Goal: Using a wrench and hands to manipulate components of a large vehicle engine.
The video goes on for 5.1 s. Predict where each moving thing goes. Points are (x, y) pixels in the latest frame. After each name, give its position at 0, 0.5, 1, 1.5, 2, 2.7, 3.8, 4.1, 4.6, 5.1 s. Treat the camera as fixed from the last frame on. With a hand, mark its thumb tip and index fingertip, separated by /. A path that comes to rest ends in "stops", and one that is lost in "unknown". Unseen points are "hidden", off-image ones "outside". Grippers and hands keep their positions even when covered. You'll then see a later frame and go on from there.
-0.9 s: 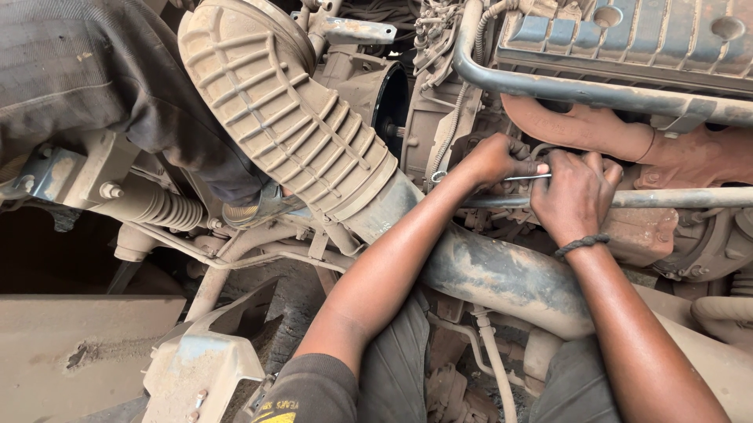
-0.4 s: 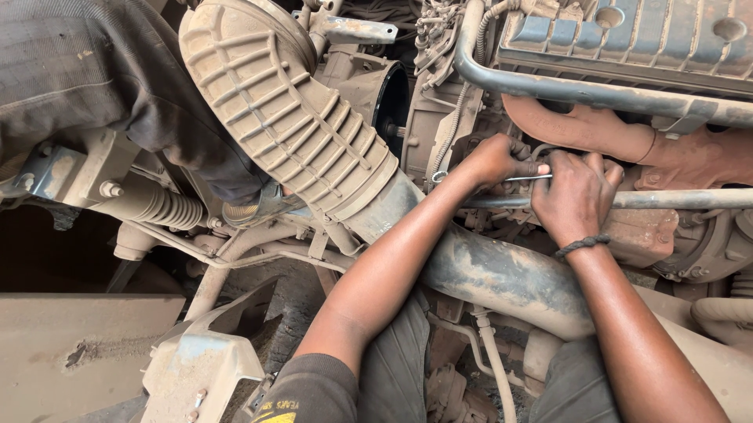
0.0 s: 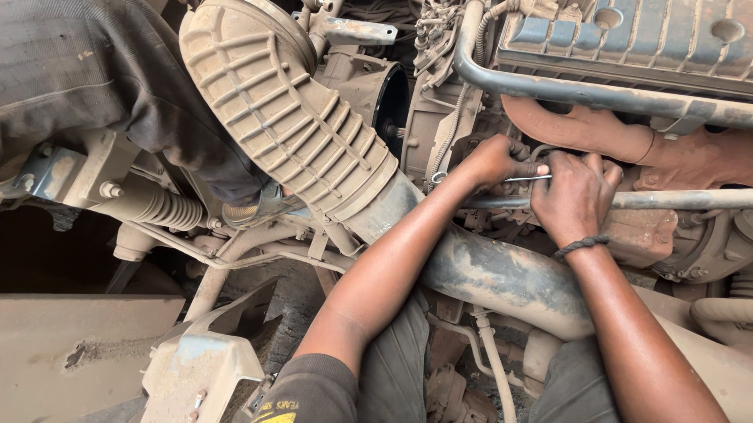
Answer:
silver ring wrench: (506, 180) (506, 180) (506, 180) (506, 179) (507, 180) (506, 180) (506, 179) (506, 180) (506, 154) (513, 140)
left hand: (548, 174)/(528, 174) (548, 173)/(527, 176) (547, 173)/(528, 176) (548, 174)/(525, 176) (548, 172)/(527, 175) (548, 172)/(527, 174) (548, 173)/(526, 176) (548, 174)/(528, 175) (553, 158)/(523, 148) (564, 155)/(548, 140)
right hand: (544, 174)/(550, 173) (545, 174)/(550, 173) (546, 175)/(550, 174) (545, 175)/(551, 176) (546, 175)/(550, 174) (546, 175)/(551, 176) (545, 173)/(551, 174) (545, 175)/(551, 175) (541, 173)/(556, 164) (552, 162)/(566, 166)

